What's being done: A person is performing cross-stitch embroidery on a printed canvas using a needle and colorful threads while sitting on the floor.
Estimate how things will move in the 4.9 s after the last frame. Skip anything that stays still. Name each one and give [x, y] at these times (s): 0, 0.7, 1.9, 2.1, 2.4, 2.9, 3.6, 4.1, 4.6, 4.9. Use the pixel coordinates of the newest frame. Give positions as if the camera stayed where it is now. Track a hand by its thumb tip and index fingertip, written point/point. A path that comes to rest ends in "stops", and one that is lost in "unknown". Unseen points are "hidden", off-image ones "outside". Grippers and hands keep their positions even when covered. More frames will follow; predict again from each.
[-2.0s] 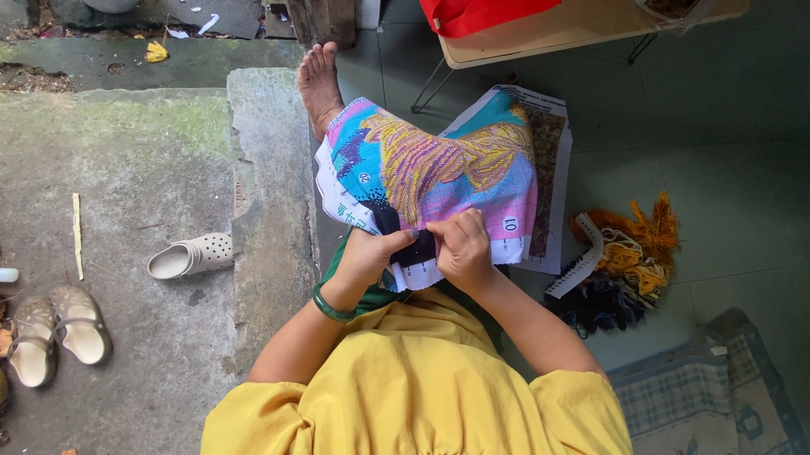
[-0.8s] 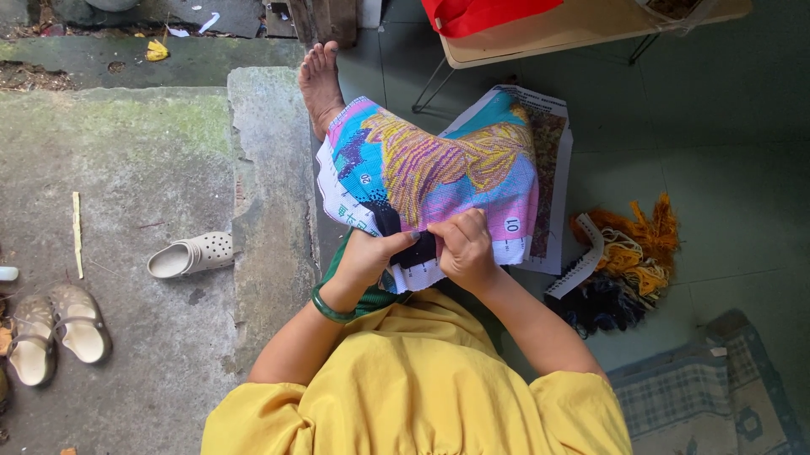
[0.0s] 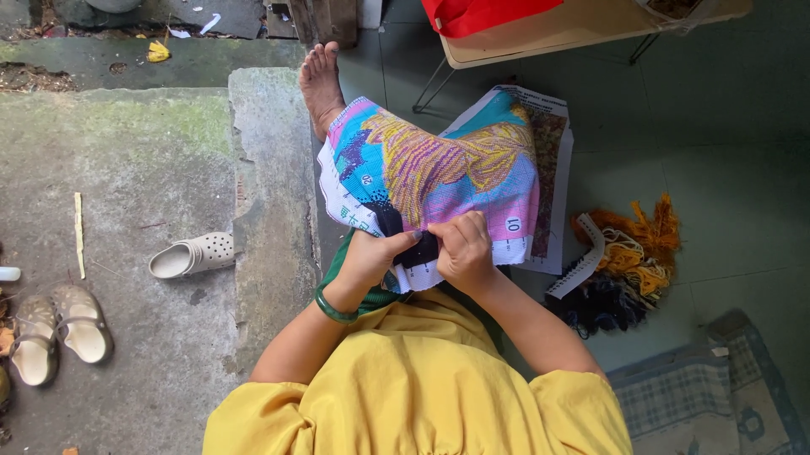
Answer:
left hand: [424, 233]/[415, 205] [420, 237]/[411, 209] [418, 251]/[412, 220] [410, 244]/[404, 219] [410, 242]/[394, 219] [405, 247]/[395, 226] [404, 224]/[397, 225] [400, 225]/[391, 231] [357, 231]/[346, 229] [397, 219]/[385, 209]
right hand: [439, 221]/[427, 226] [438, 229]/[430, 226] [413, 233]/[415, 237] [374, 280]/[367, 281] [365, 334]/[358, 337] [424, 247]/[421, 231] [412, 241]/[418, 198] [411, 241]/[417, 198] [487, 267]/[482, 272] [499, 248]/[497, 273]

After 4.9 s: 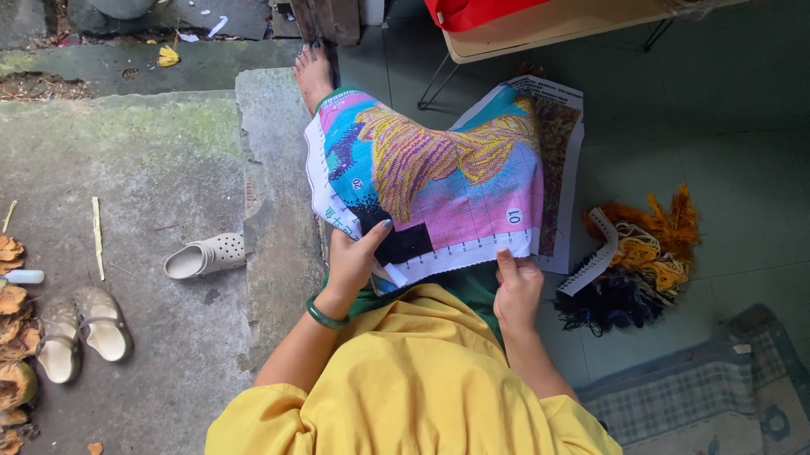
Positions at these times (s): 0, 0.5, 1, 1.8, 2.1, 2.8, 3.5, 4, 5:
left hand: [396, 219]/[385, 209] [399, 225]/[395, 216] [401, 230]/[399, 218] [408, 253]/[402, 222] [417, 240]/[408, 215] [397, 219]/[390, 217] [393, 224]/[394, 219] [393, 225]/[394, 220] [407, 226]/[395, 220]
right hand: [503, 246]/[501, 271] [498, 256]/[499, 274] [442, 264]/[445, 251] [394, 238]/[397, 235] [401, 244]/[447, 196] [419, 271]/[418, 259] [405, 271]/[419, 233] [407, 273]/[427, 237] [404, 279]/[393, 255]

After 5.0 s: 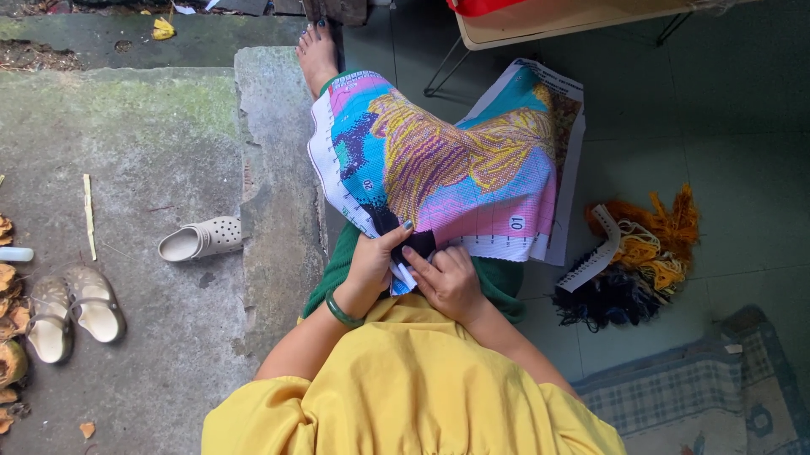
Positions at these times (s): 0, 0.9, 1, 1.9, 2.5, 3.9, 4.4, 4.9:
white card with embroidery threads: [624, 255] [624, 255] [624, 255] [624, 255] [624, 255] [624, 255] [645, 255] [637, 264]
left hand: [414, 219]/[402, 213] [420, 230]/[403, 213] [420, 231]/[405, 217] [420, 226]/[401, 211] [363, 214]/[350, 201] unknown
right hand: [409, 274]/[399, 249] [413, 270]/[431, 232] [408, 266]/[417, 231] [412, 272]/[415, 240] [448, 288]/[450, 275] [653, 345]/[651, 342] [589, 279]/[587, 284] [634, 273]/[632, 272]

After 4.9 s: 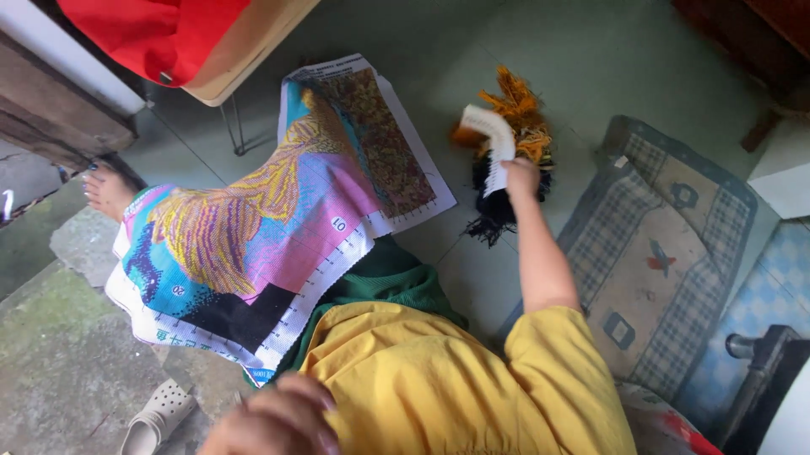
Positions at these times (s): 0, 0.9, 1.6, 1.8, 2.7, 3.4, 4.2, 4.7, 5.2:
white card with embroidery threads: [506, 152] [468, 157] [420, 163] [410, 160] [446, 219] [470, 212] [484, 204] [512, 171] [504, 161]
black thread strand: hidden hidden hidden hidden hidden hidden [309, 293] [310, 315] [311, 332]
left hand: [261, 447]/[284, 454] [385, 268]/[383, 253] [420, 257]/[403, 215] [416, 229]/[412, 194] [391, 222]/[391, 195] [448, 228]/[446, 231] [317, 292]/[320, 297] unknown
right hand: [504, 163]/[504, 163] [526, 153]/[527, 141] [459, 163]/[455, 156] [426, 186]/[422, 196] [459, 200]/[458, 201] [500, 185]/[501, 195] [527, 173]/[528, 176] [569, 117]/[574, 121] [541, 116]/[550, 102]

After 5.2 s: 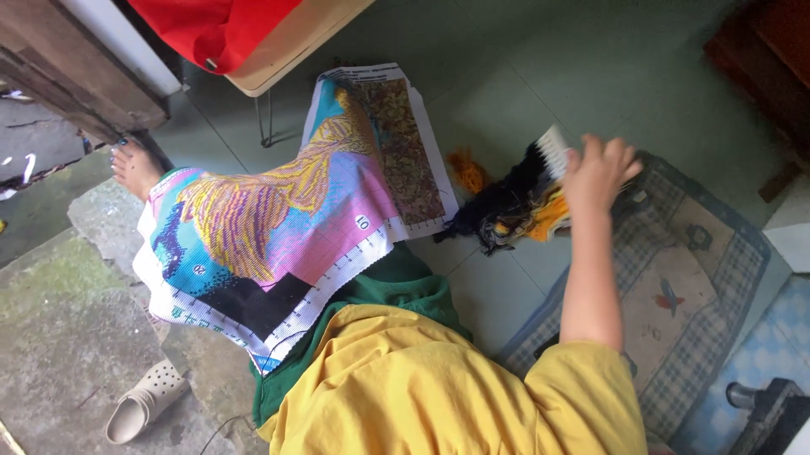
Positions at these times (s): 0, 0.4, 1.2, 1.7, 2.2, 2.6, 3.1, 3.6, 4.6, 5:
white card with embroidery threads: [529, 192] [487, 211] stops
black thread strand: [320, 340] [309, 354] outside [271, 385] [281, 347] [309, 343] [348, 331] [355, 358] [194, 438] [186, 444]
right hand: [570, 154]/[581, 142] [350, 348]/[323, 338] [400, 296]/[392, 301] [337, 340]/[360, 349] [472, 240]/[482, 253] [577, 199]/[569, 229] [637, 203]/[617, 226] unknown

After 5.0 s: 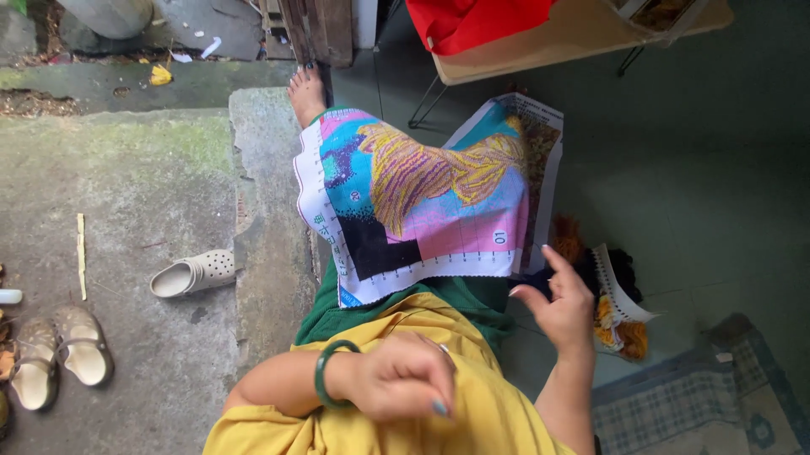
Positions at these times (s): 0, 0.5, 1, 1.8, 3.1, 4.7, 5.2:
black thread strand: [456, 322] [537, 294] [537, 294] [537, 294] [537, 294] hidden hidden
left hand: [438, 400]/[435, 408] [310, 280]/[299, 263] [286, 295]/[292, 291] [298, 298]/[304, 294] [307, 298]/[307, 297] unknown
right hand: [514, 290]/[546, 251] [505, 271]/[497, 256] [445, 319]/[460, 318] [421, 287]/[425, 248] [417, 289]/[419, 251] [597, 264]/[599, 271] [628, 241]/[629, 254]

